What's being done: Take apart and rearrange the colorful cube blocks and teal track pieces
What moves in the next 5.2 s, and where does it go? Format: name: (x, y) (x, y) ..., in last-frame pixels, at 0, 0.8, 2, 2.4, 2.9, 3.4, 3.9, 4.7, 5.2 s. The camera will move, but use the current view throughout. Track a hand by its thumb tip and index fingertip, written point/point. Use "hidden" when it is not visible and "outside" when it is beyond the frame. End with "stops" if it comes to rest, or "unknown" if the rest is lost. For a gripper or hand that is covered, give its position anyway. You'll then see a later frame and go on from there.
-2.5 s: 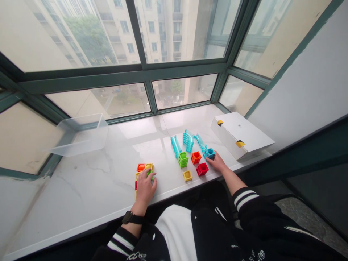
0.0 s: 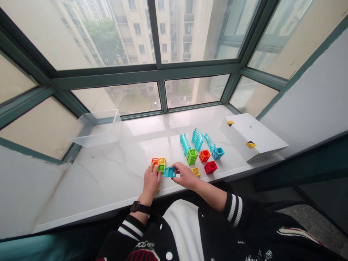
blue cube block: (170, 172) (174, 170) (176, 169) (180, 166) (226, 143) (226, 146) (223, 147) stops
left hand: (159, 171)/(159, 165) (173, 174)/(171, 165) (177, 176)/(173, 165) (177, 178)/(169, 163) (166, 172)/(164, 165) stops
right hand: (173, 179)/(170, 171) (179, 175)/(174, 163) (176, 177)/(174, 162) (180, 174)/(179, 160) (222, 147)/(223, 140) (222, 149)/(225, 144) (220, 150)/(222, 145) (215, 153)/(219, 150) (216, 153)/(219, 151)

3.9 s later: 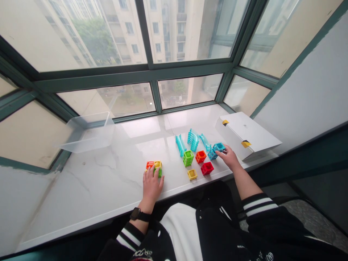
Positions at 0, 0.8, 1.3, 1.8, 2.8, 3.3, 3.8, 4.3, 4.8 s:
right hand: (216, 151)/(218, 145) (211, 154)/(215, 150) (212, 153)/(215, 151) (212, 154)/(214, 151) (210, 157)/(213, 154) (211, 157)/(212, 156) (211, 159)/(214, 156) (237, 157)/(237, 155) (197, 162)/(193, 167)

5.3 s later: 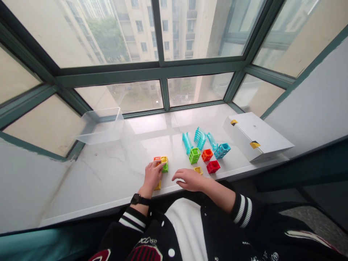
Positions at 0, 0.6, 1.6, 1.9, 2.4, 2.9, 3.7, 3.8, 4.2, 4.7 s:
yellow cube block: (158, 186) (162, 186) (178, 167) (180, 164) (176, 168) (180, 169) (207, 160) (208, 159) (204, 164) (199, 167)
left hand: (161, 168)/(166, 163) (162, 167)/(164, 162) (164, 169)/(165, 163) (175, 175)/(172, 162) (177, 172)/(174, 165) (179, 174)/(177, 166) (194, 180)/(191, 167) (196, 180)/(193, 167) (196, 178)/(194, 168) (196, 176)/(195, 169)
right hand: (178, 183)/(172, 182) (169, 193)/(162, 186) (180, 172)/(184, 168) (184, 167)/(185, 166) (181, 173)/(181, 167) (179, 176)/(181, 162) (206, 163)/(207, 156) (208, 163)/(208, 155) (204, 168)/(202, 159) (199, 172)/(198, 164)

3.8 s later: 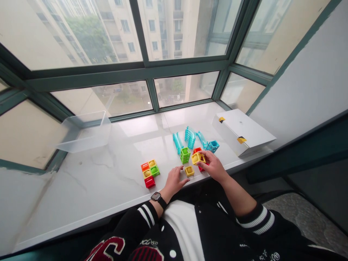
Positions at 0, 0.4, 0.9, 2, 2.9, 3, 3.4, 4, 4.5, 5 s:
yellow cube block: (197, 158) (194, 163) (190, 167) stops
orange cube block: (145, 167) (145, 167) (145, 167) (145, 167) (145, 167) (145, 167) (145, 167) (145, 167) (144, 167) (149, 174)
yellow cube block: (147, 174) (147, 174) (147, 174) (147, 174) (147, 174) (147, 174) (147, 174) (147, 174) (147, 174) (157, 175)
red cube block: (150, 182) (150, 182) (150, 182) (150, 182) (150, 182) (150, 182) (150, 182) (150, 182) (150, 182) (165, 178)
left hand: (188, 180)/(184, 167) (188, 177)/(186, 168) (188, 176)/(186, 169) (188, 176)/(187, 169) (188, 177)/(187, 169) (188, 177)/(187, 169) (187, 176)/(185, 167) (147, 175)/(147, 172) (153, 185)/(151, 177) (163, 185)/(162, 177)
right hand: (197, 162)/(198, 154) (195, 168)/(192, 158) (190, 171)/(189, 163) (190, 172)/(188, 165) (190, 172)/(188, 165) (190, 172)/(188, 165) (190, 171)/(187, 164) (189, 164)/(188, 161) (179, 172)/(176, 173) (173, 180)/(169, 179)

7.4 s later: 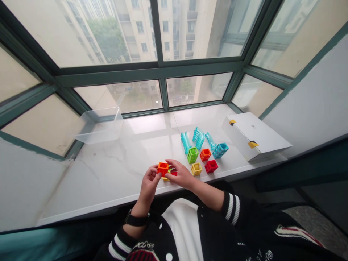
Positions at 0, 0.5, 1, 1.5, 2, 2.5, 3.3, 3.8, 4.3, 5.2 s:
orange cube block: (163, 169) (177, 169) (194, 163) (214, 153) (208, 150) stops
left hand: (160, 172)/(158, 174) (175, 176)/(174, 176) (186, 173)/(186, 166) (182, 170)/(184, 167) (181, 171)/(182, 168) (178, 172)/(180, 169) (179, 173)/(181, 171) (173, 172)/(176, 169) (163, 172)/(163, 165) (161, 174)/(163, 167)
right hand: (166, 176)/(164, 161) (177, 175)/(176, 159) (193, 169)/(195, 153) (211, 157)/(216, 144) (207, 153)/(208, 143) (205, 155)/(206, 144) (205, 155)/(206, 144) (206, 157)/(209, 142) (188, 167)/(182, 160) (170, 177)/(164, 172)

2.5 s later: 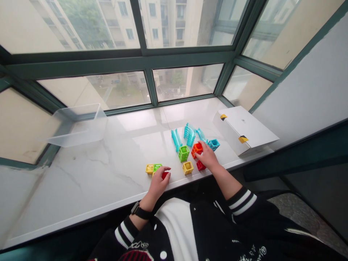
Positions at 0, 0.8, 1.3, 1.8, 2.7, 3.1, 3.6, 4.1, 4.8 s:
yellow cube block: (150, 169) (150, 169) (150, 169) (149, 170) (150, 171) (149, 173) (136, 173) (157, 174) (172, 169)
left hand: (169, 173)/(170, 170) (169, 174)/(171, 172) (163, 173)/(166, 170) (153, 174)/(153, 167) (150, 175)/(153, 168) (147, 177)/(150, 170) (136, 177)/(132, 173) (156, 179)/(152, 169) (172, 178)/(167, 166)
right hand: (197, 153)/(197, 142) (196, 153)/(198, 141) (197, 155)/(200, 139) (178, 169)/(171, 162) (161, 178)/(154, 173) (162, 179)/(155, 174) (162, 180)/(154, 173) (160, 176)/(158, 165) (173, 175)/(172, 160)

